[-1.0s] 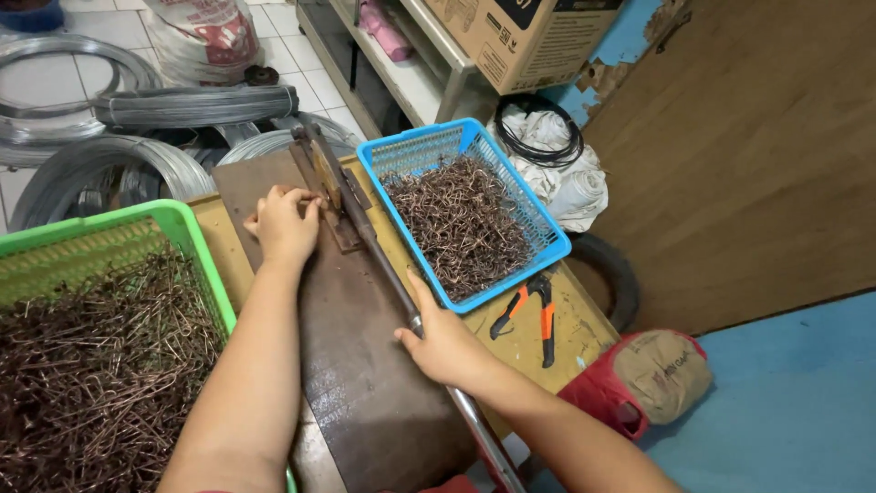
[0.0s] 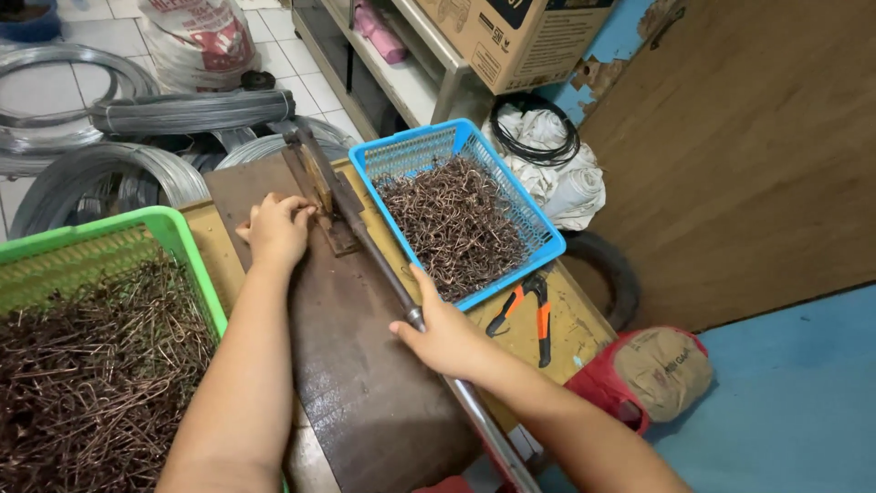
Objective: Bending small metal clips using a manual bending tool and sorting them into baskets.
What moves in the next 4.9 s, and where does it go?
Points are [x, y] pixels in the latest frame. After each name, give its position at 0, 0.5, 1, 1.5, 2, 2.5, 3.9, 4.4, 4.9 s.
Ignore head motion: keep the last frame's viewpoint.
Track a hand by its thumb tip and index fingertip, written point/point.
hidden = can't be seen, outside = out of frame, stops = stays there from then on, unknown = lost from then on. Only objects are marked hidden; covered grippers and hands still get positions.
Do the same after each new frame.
long steel lever of the bending tool: [407, 304] [411, 305] [405, 312] [409, 314] [403, 310] [401, 307] [410, 314] [421, 290] [413, 286]
small copper wire clip: [316, 211] [309, 244] [241, 199] hidden hidden hidden hidden hidden hidden
small copper wire clip: hidden hidden hidden hidden hidden hidden [237, 265] [310, 210] [320, 204]
left hand: [311, 210]/[310, 207] [304, 240]/[308, 238] [232, 196]/[227, 207] [227, 151]/[199, 124] [165, 319]/[99, 293] [176, 346]/[161, 346] [232, 268]/[230, 258] [305, 212]/[305, 214] [315, 208]/[312, 199]
right hand: [392, 335]/[409, 268] [406, 334]/[415, 275] [402, 337]/[412, 297] [405, 338]/[415, 292] [403, 338]/[398, 288] [401, 336]/[397, 286] [409, 354]/[401, 289] [412, 315]/[399, 255] [412, 328]/[400, 265]

